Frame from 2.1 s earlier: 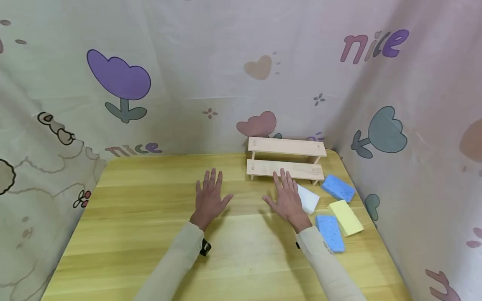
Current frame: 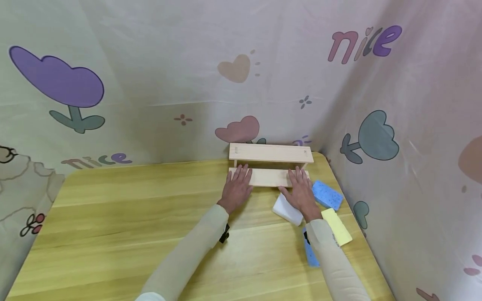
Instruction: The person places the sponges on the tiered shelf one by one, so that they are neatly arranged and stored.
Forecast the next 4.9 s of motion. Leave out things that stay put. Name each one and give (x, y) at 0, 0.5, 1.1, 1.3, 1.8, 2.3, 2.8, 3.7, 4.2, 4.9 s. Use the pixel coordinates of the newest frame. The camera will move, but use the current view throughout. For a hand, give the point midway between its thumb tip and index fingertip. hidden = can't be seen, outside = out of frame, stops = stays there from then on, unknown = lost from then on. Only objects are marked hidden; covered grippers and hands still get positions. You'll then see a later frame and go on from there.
wooden two-tier shelf: (270, 166) (270, 166) (270, 166) (268, 166) (263, 165) (253, 167) (241, 168) (228, 180) (224, 188) (220, 201)

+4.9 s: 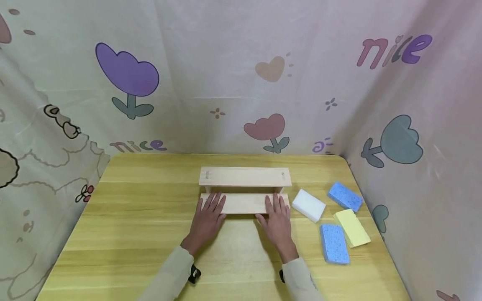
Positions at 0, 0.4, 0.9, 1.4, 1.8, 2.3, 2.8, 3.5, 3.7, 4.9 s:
left hand: (220, 207) (219, 213) (217, 213) (203, 214) (200, 213) stops

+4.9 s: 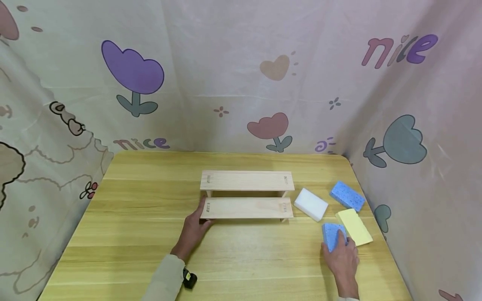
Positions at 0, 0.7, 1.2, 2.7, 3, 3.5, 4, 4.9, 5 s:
blue sponge: (337, 241) (336, 238) (336, 215) (264, 160) (251, 160) (235, 164) (228, 169) (227, 177) (227, 177)
right hand: (331, 241) (332, 237) (333, 216) (258, 162) (245, 163) (229, 168) (220, 174) (219, 180) (219, 180)

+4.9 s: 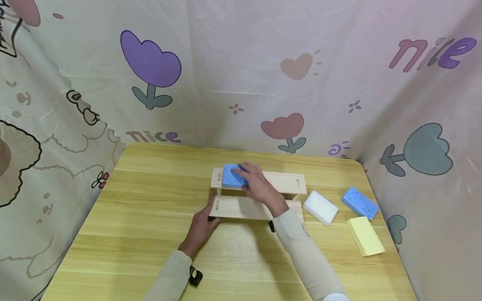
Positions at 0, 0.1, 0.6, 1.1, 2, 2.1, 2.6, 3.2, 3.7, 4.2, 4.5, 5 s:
right hand: (231, 180) (231, 180) (231, 180) (231, 181) (241, 173) (245, 172) (270, 169) (303, 177) (327, 185) (340, 200) (346, 208) (356, 222)

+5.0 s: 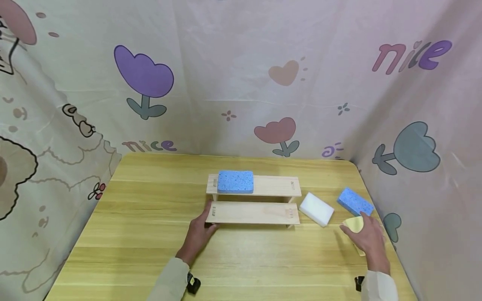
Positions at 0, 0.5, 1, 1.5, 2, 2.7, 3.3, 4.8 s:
yellow sponge: (360, 232) (360, 232) (359, 231) (358, 230) (358, 231) (360, 225) (357, 211) (328, 182)
right hand: (350, 221) (353, 227) (355, 229) (356, 231) (357, 231) (362, 226) (357, 214) (326, 188)

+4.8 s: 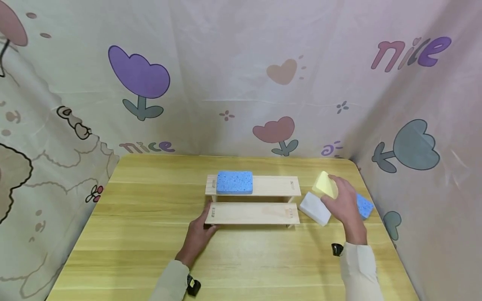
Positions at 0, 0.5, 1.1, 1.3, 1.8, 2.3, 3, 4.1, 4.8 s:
yellow sponge: (329, 187) (316, 182) (300, 176) (296, 176) (285, 175) (277, 176) (272, 180) hidden (272, 182)
right hand: (325, 188) (312, 183) (295, 177) (289, 177) (277, 177) (267, 178) (261, 181) unknown

